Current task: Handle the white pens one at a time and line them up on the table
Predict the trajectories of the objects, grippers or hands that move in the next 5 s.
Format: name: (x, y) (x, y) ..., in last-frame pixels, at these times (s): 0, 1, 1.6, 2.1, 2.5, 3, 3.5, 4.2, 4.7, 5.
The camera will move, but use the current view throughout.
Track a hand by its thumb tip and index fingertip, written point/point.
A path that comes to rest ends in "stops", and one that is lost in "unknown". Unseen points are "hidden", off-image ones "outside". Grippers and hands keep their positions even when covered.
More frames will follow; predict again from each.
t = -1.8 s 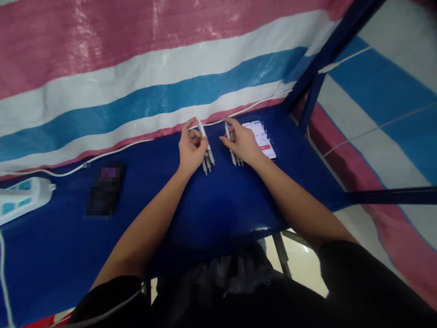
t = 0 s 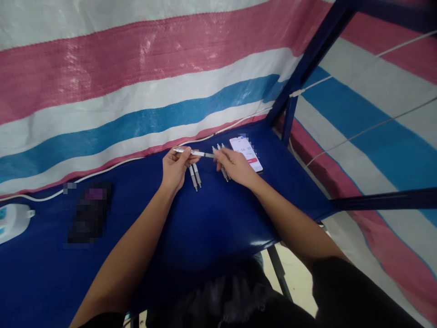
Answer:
white pen with grey grip: (196, 153) (211, 151) (209, 153) (207, 157) (204, 156) (203, 160) (204, 160) (203, 159) (210, 164) (212, 159)
left hand: (192, 147)/(189, 150) (199, 156)/(198, 162) (200, 157)/(198, 163) (202, 157)/(199, 159) (199, 156)/(196, 157) (198, 157)/(195, 157) (199, 158)/(195, 157) (203, 156)/(197, 152) (192, 149)/(188, 142) (188, 149)/(189, 148)
right hand: (211, 154)/(217, 162) (235, 133)/(236, 126) (224, 142)/(225, 136) (223, 140)/(235, 158) (217, 150)/(224, 162) (211, 156)/(217, 165) (211, 160)/(218, 162) (207, 165)/(199, 154) (199, 162)/(188, 149) (200, 150)/(195, 142)

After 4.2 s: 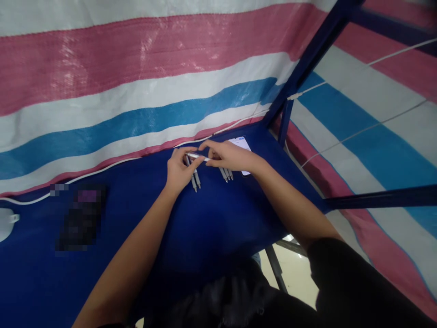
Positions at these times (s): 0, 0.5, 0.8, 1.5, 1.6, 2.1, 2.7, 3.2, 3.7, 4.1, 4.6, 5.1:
white pen with grey grip: (202, 159) (206, 164) (210, 159) (213, 160) (212, 158) (213, 160) (216, 161) (214, 160) (217, 161) (219, 162) (214, 159) (217, 162)
white pen with grey grip: (196, 174) (196, 174) (196, 174) (196, 174) (196, 170) (194, 164) (188, 156) (184, 160) (191, 159) (194, 159) (192, 159) (197, 159)
left hand: (202, 156)/(196, 151) (192, 149)/(187, 142) (187, 148)/(188, 147) (197, 158)/(195, 153) (198, 159)/(195, 153) (199, 158)/(194, 147) (183, 144)/(173, 141) (178, 139)/(174, 140) (186, 144)/(184, 135) (189, 144)/(185, 135) (188, 146)/(184, 135) (195, 149)/(193, 143)
right hand: (206, 164)/(199, 154) (199, 161)/(187, 148) (199, 149)/(195, 142) (203, 149)/(202, 137) (203, 149)/(202, 138) (204, 150)/(203, 139) (207, 152)/(205, 142) (207, 151)/(206, 140) (205, 155)/(202, 146) (205, 155)/(202, 145) (203, 153)/(201, 143) (204, 156)/(199, 140)

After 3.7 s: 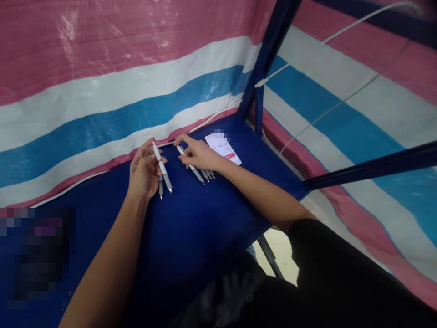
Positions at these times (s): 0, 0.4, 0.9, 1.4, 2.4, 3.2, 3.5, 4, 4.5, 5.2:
white pen with grey grip: (162, 167) (165, 166) (163, 166) (167, 166) (164, 155) (174, 156) (172, 157) (170, 156) (170, 153) (166, 149)
left hand: (157, 150)/(153, 140) (158, 150)/(154, 140) (158, 152)/(153, 140) (167, 154)/(164, 148) (159, 158)/(157, 150) (166, 155)/(169, 162) (163, 154)/(166, 162) (160, 152)/(164, 161) (163, 154)/(167, 162) (158, 152)/(164, 159)
right hand: (180, 158)/(176, 149) (180, 159)/(175, 149) (178, 157)/(174, 146) (181, 159)/(172, 143) (179, 153)/(204, 165) (190, 157)/(198, 158) (189, 154)/(199, 156) (189, 149)/(200, 155) (193, 144)/(200, 144) (208, 124)/(214, 121)

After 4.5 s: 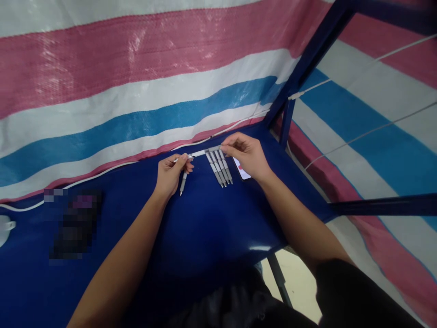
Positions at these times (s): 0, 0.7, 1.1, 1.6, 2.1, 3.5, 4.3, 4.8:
white pen with grey grip: (198, 153) (196, 151) (194, 151) (198, 153) (194, 158) (195, 160) (203, 171) (216, 171)
left hand: (188, 153)/(190, 161) (184, 150)/(187, 157) (184, 150)/(187, 157) (189, 154)/(189, 160) (184, 153)/(183, 160) (187, 154)/(185, 161) (208, 162)/(192, 177) (186, 154)/(184, 165)
right hand: (218, 147)/(225, 148) (236, 130)/(241, 128) (233, 133)/(238, 131) (216, 149)/(221, 146) (211, 146)/(223, 168) (202, 162)/(213, 171) (200, 181)/(193, 151) (207, 167)/(204, 143)

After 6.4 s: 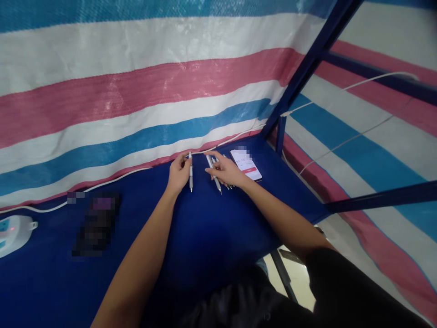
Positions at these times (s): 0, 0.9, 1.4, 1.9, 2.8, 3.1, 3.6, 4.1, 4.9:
white pen with grey grip: (190, 172) (200, 165) (207, 160) (207, 167) (205, 165) (205, 164) (208, 162) (209, 164) (209, 166)
left hand: (190, 157)/(192, 152) (200, 156)/(193, 157) (204, 153)/(201, 156) (198, 159)/(203, 151) (198, 158)/(196, 161) (201, 162)/(197, 162) (205, 165)/(206, 168) (207, 166)/(207, 168) (206, 168)/(205, 166)
right hand: (205, 169)/(202, 153) (199, 178)/(211, 186) (210, 170)/(217, 176) (211, 170)/(222, 182) (215, 165)/(221, 164) (219, 158)/(223, 160) (231, 147)/(233, 140) (227, 151)/(228, 147) (218, 165)/(221, 164)

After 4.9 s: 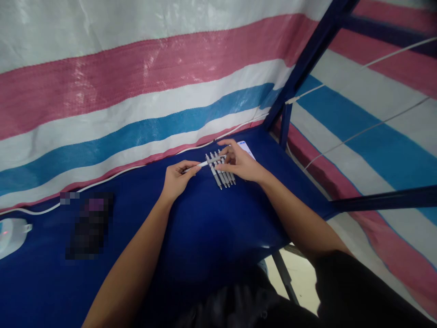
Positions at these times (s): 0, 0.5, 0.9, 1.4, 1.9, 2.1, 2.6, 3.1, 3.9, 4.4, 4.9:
white pen with grey grip: (203, 164) (201, 166) (193, 162) (196, 170) (203, 167) (202, 165) (203, 170) (203, 173) (195, 175) (198, 175) (194, 172)
white pen with grey grip: (229, 169) (229, 169) (229, 169) (229, 169) (229, 169) (229, 169) (229, 169) (229, 169) (223, 166) (230, 168) (213, 158)
left hand: (201, 166)/(200, 163) (200, 165)/(195, 163) (190, 152)/(187, 150) (196, 155)/(187, 149) (204, 151)/(197, 147) (203, 152)/(196, 147) (204, 154)/(198, 151) (204, 158)/(198, 154) (197, 159)/(192, 156) (196, 157)/(192, 155) (194, 156)/(192, 151)
right hand: (213, 163)/(217, 161) (211, 163)/(221, 167) (207, 163)/(211, 175) (210, 171)/(214, 172) (214, 175)/(216, 172) (217, 174)/(218, 172) (213, 177)/(214, 173) (209, 180)/(208, 175) (217, 178)/(221, 178) (221, 178)/(231, 181) (216, 169)/(221, 175)

